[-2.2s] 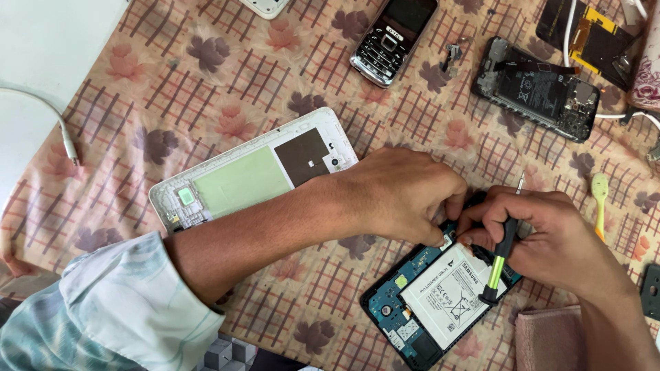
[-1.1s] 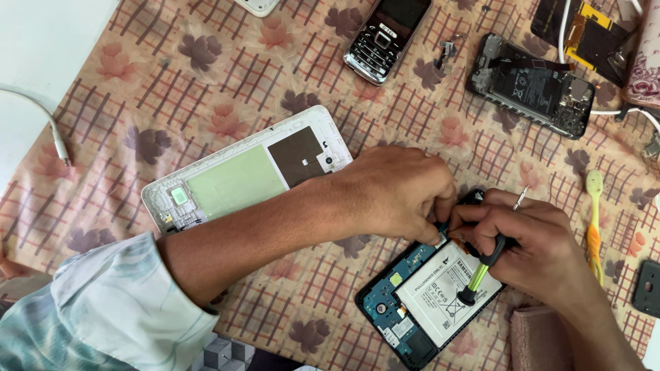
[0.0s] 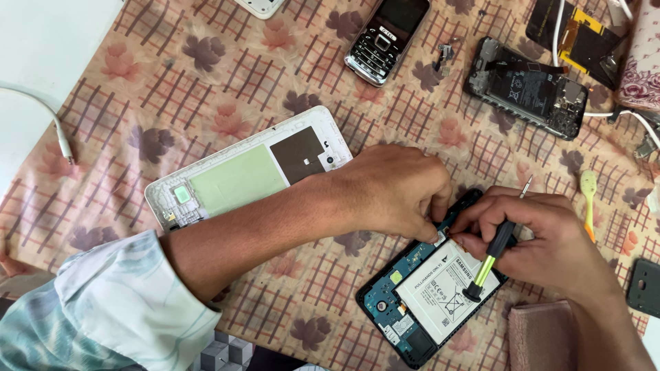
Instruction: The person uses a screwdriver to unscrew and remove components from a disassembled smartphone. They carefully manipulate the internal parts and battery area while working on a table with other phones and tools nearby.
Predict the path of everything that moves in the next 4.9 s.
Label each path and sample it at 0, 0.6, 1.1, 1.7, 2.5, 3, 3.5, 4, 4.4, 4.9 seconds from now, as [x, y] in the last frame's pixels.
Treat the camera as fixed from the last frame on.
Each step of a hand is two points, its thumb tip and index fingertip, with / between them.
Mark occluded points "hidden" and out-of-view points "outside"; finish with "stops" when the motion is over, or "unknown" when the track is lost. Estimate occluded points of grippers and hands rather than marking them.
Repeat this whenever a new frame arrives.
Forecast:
left hand: [425, 243]/[426, 220] [426, 240]/[426, 220] [428, 242]/[426, 220] [428, 241]/[426, 221] [426, 242]/[426, 221] [425, 243]/[424, 220] [427, 242]/[427, 220] [438, 220]/[428, 214] [441, 223]/[429, 217] [442, 228]/[431, 217]
right hand: [464, 245]/[488, 244] [463, 244]/[487, 238] [459, 244]/[485, 239] [462, 239]/[488, 237] [458, 236]/[479, 233] [465, 245]/[492, 241] [464, 252]/[486, 237] [461, 250]/[481, 237] [459, 252]/[482, 234] [458, 251]/[479, 230]

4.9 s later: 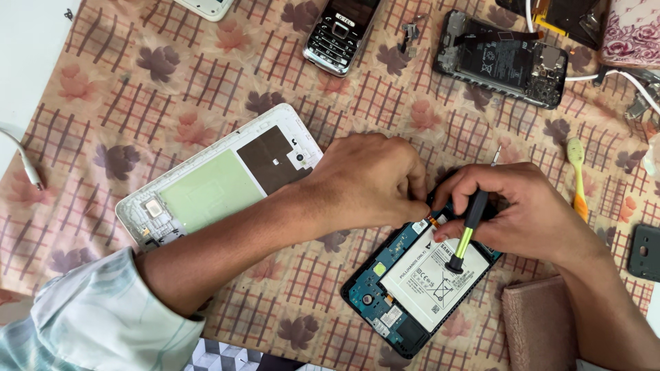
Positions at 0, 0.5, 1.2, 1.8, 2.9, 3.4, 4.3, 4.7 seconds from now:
black and green precision screwdriver: [472, 221] [527, 180] [526, 186] [517, 194] [510, 210] [515, 203] stops
right hand: [441, 237]/[459, 214] [539, 176]/[469, 180] [473, 199]/[468, 194] [462, 202]/[460, 196] [446, 218]/[445, 206] [455, 210]/[451, 203] [457, 205]/[455, 200] [456, 205]/[454, 200]

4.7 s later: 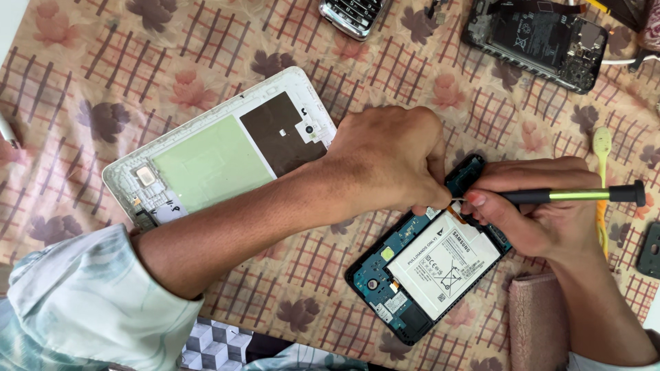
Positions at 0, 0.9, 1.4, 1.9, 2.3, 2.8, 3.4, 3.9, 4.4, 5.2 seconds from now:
black and green precision screwdriver: [544, 196] [548, 194] [543, 196] [558, 195] [559, 201] [559, 204] [537, 216] [542, 217] [541, 220] [551, 210]
left hand: [438, 204]/[422, 195] [439, 202]/[423, 193] [437, 197]/[423, 186] [439, 184]/[427, 186] [442, 194]/[429, 190] [438, 212]/[433, 183] [442, 209]/[427, 188] [431, 203]/[426, 194] [436, 200]/[425, 187] [438, 199]/[421, 192]
right hand: [476, 193]/[475, 188] [480, 196]/[476, 189] [473, 198]/[470, 191] [491, 194]/[485, 194] [491, 199]/[485, 197] [491, 201]/[486, 196] [465, 216]/[474, 207] [470, 205]/[494, 200] [471, 207]/[493, 200] [476, 206]/[501, 194]

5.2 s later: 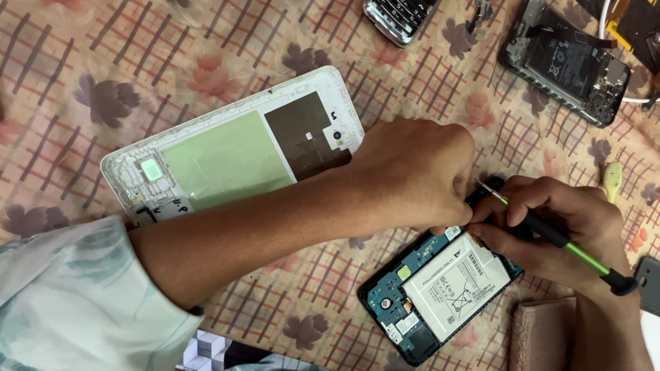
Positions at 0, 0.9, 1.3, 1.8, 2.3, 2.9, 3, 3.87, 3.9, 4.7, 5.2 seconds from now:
black and green precision screwdriver: [558, 238] [560, 237] [563, 239] [595, 223] [572, 229] [564, 228] [562, 228] [554, 229] [554, 229] [557, 233] [551, 233]
left hand: [452, 219]/[435, 210] [448, 224]/[442, 197] [444, 225]/[442, 194] [451, 215]/[443, 207] [449, 211]/[438, 209] stops
right hand: [482, 227]/[510, 217] [485, 232]/[504, 221] [487, 235]/[506, 223] [527, 223]/[535, 215] [498, 243]/[497, 225] [480, 230]/[488, 211] [480, 227]/[486, 210] [476, 223]/[478, 214] [476, 223]/[478, 214] [475, 224]/[480, 216] [475, 218]/[479, 224]

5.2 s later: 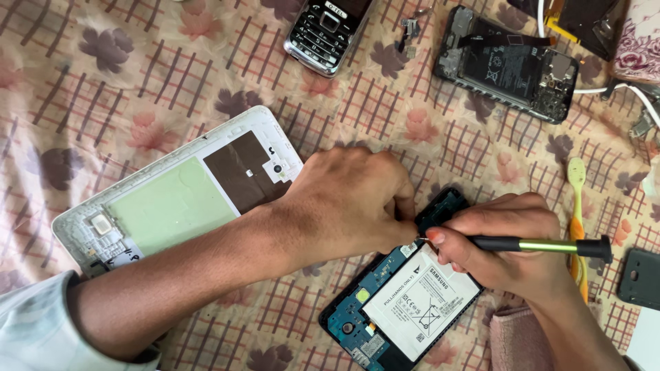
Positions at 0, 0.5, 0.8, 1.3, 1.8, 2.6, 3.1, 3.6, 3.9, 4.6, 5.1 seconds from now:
black and green precision screwdriver: [514, 244] [521, 242] [518, 243] [524, 259] [524, 249] [524, 249] [521, 252] stops

